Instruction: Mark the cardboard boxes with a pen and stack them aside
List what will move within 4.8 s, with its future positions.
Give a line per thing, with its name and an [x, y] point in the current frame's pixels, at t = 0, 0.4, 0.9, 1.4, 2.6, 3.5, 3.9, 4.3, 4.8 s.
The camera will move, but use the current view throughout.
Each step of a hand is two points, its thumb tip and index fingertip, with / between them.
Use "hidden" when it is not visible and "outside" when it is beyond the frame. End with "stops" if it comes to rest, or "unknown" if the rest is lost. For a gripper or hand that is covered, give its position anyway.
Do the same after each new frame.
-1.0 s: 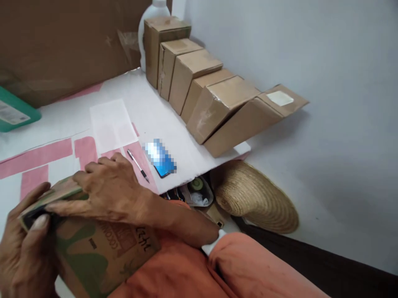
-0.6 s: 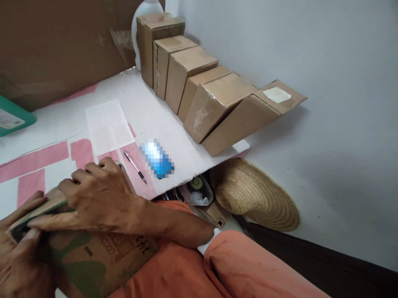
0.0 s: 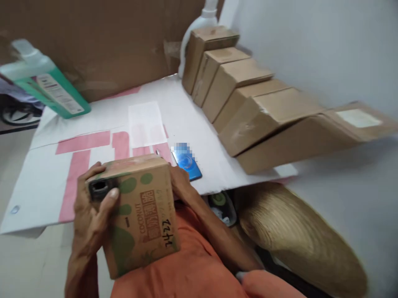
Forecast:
cardboard box with green coconut print: [137, 215] hidden hidden [139, 218] [136, 237] [90, 258] hidden [122, 233] [137, 223]
pen: [159, 155] [222, 142] [179, 186] [200, 107] [156, 158] stops
smartphone: [187, 162] [187, 162] [187, 162] [187, 162] [184, 164] [124, 216] [144, 200] [191, 170] [199, 163]
left hand: [116, 186]/[102, 168] [125, 188]/[107, 165] [135, 194]/[116, 162] [123, 192]/[101, 167] [122, 189]/[99, 167] unknown
right hand: [164, 175]/[165, 175] [187, 148]/[190, 149] [133, 192]/[129, 196] [163, 123]/[160, 125] [182, 171]/[184, 165] [143, 186]/[106, 224] [162, 178]/[123, 215] [203, 156]/[172, 173] [208, 156]/[189, 165]

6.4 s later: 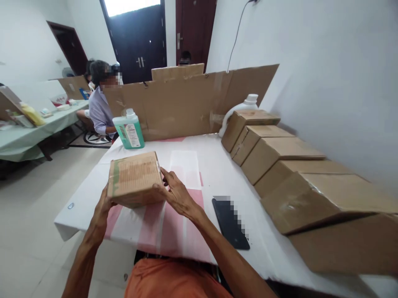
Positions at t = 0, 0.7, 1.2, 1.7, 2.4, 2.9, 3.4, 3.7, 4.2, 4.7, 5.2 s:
cardboard box with green coconut print: [135, 180] [120, 139] [124, 137] [125, 138] stops
narrow cardboard box with white label: [348, 247] [348, 247] [348, 247] [348, 247] [385, 254] [167, 187] [157, 195] [148, 203] [152, 200] [158, 223] [162, 244]
left hand: [110, 195]/[117, 183] [109, 141]/[109, 141] [115, 137]/[114, 137] [186, 174]/[175, 158] outside/[354, 236] [161, 225]/[153, 195] [143, 210]/[144, 201] [143, 220]/[136, 197] [140, 213]/[132, 199] [144, 213]/[142, 203] [151, 214]/[150, 205]

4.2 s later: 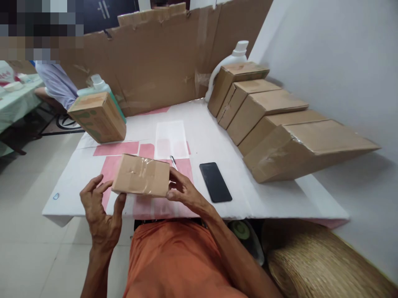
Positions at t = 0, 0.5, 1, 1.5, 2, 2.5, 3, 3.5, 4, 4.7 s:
pen: [173, 162] [173, 162] [173, 162] [173, 162] [173, 162] [173, 162] [178, 167] [218, 165] [188, 184] [205, 144]
narrow cardboard box with white label: [143, 176] [152, 195] [159, 211] [161, 214] [150, 214] [139, 231] [154, 213] [167, 216] [172, 216] [164, 215]
left hand: [125, 192]/[114, 180] [129, 191]/[127, 182] [139, 190]/[138, 182] [149, 198]/[148, 198] [132, 178]/[134, 168] [129, 186]/[127, 172] [141, 180]/[142, 169] [164, 192]/[151, 166] [164, 191]/[151, 166] [160, 190]/[146, 166]
right hand: [165, 191]/[154, 169] [166, 177]/[161, 172] [165, 187]/[165, 181] [160, 201]/[167, 163] [146, 190]/[152, 164] [118, 187]/[126, 177] [175, 178]/[178, 174] [188, 164]/[191, 166] [161, 186]/[160, 189] [181, 155]/[185, 157]

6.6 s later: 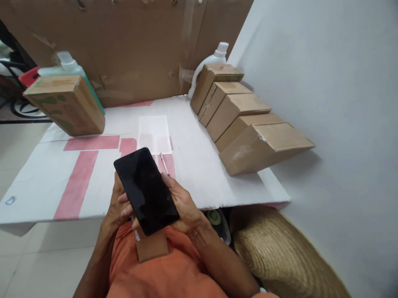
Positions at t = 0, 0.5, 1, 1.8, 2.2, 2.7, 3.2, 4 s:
smartphone: [146, 191] [141, 191] [180, 174] [200, 184] [198, 184] [191, 185] [190, 180] [187, 183]
narrow cardboard box with white label: hidden hidden hidden [150, 207] [150, 207] [149, 208] [146, 208] [142, 209]
right hand: [160, 170]/[143, 186] [151, 172]/[135, 185] [187, 160]/[163, 169] [205, 179]/[191, 179] [204, 177]/[189, 177] [201, 174]/[179, 181] [195, 171]/[183, 177] [189, 178]/[189, 173]

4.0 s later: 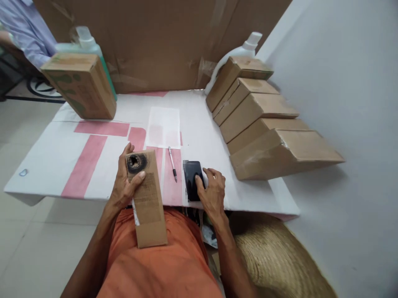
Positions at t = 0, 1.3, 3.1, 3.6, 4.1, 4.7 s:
smartphone: [193, 180] [201, 177] stops
narrow cardboard box with white label: [147, 199] [137, 213] hidden hidden [73, 97] [73, 97]
wide cardboard box with clear tape: [281, 154] [281, 154] [281, 154] [266, 152] [253, 150] [136, 150]
left hand: [144, 171]/[130, 145] [120, 206]/[103, 172] unknown
right hand: [196, 175]/[197, 170] [167, 175]/[142, 175] [199, 149]/[196, 145] unknown

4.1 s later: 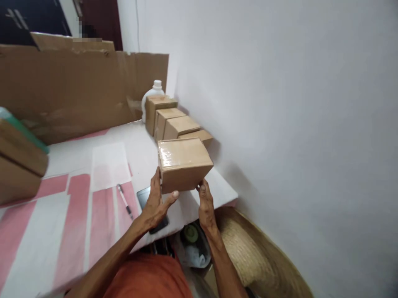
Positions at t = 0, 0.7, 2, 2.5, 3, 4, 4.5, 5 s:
wide cardboard box with clear tape: [183, 164] [77, 207] [115, 219] [86, 222] [82, 223] [101, 240] [100, 236] [100, 242]
left hand: [175, 190]/[161, 168] [38, 250]/[54, 222] [110, 268]/[69, 241] [24, 279]/[27, 213] [2, 254]/[53, 220] [59, 227]/[81, 228] [59, 243]/[71, 240] [64, 254]/[67, 255]
right hand: [200, 186]/[196, 171] [115, 217]/[115, 203] unknown

